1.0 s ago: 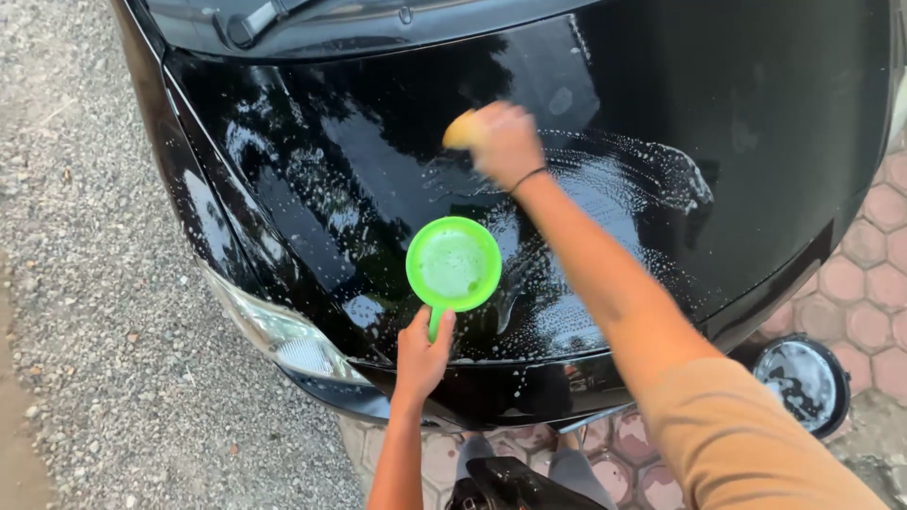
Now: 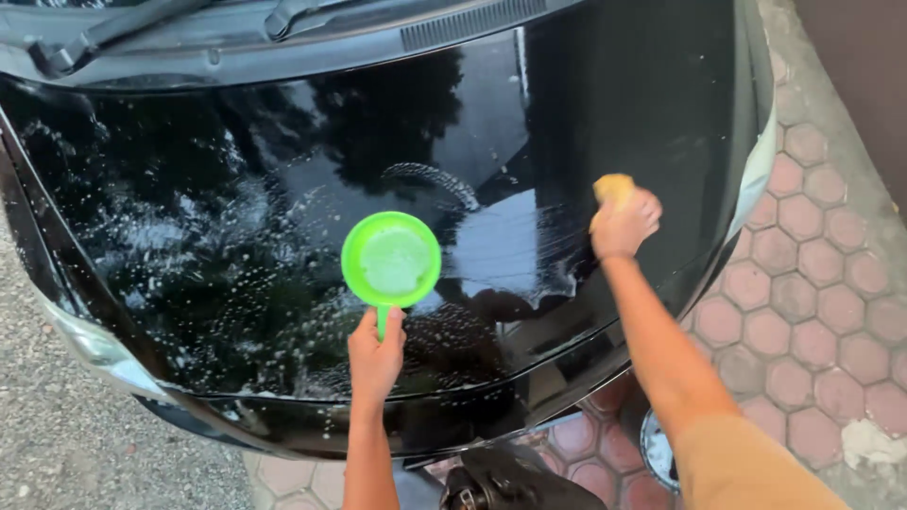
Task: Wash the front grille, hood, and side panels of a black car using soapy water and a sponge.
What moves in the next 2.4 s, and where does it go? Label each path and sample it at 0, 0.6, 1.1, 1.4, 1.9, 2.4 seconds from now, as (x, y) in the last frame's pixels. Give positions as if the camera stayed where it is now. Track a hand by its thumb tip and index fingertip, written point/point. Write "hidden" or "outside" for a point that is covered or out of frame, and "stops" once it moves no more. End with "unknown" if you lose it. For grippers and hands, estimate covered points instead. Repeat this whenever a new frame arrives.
green plastic water dipper: (391, 259) (431, 245) (445, 256) (466, 269) (552, 337) (674, 407)
yellow sponge: (611, 197) (514, 238) (528, 194) (528, 188) (527, 332) (634, 383)
left hand: (393, 308)/(402, 310) (437, 294)/(444, 303) (449, 305)/(453, 311) (464, 317)/(460, 319) (546, 393)/(531, 386) (662, 458)/(645, 457)
right hand: (607, 194)/(635, 187) (510, 246)/(506, 233) (527, 206)/(535, 180) (525, 190)/(522, 167) (542, 352)/(529, 340) (640, 405)/(634, 383)

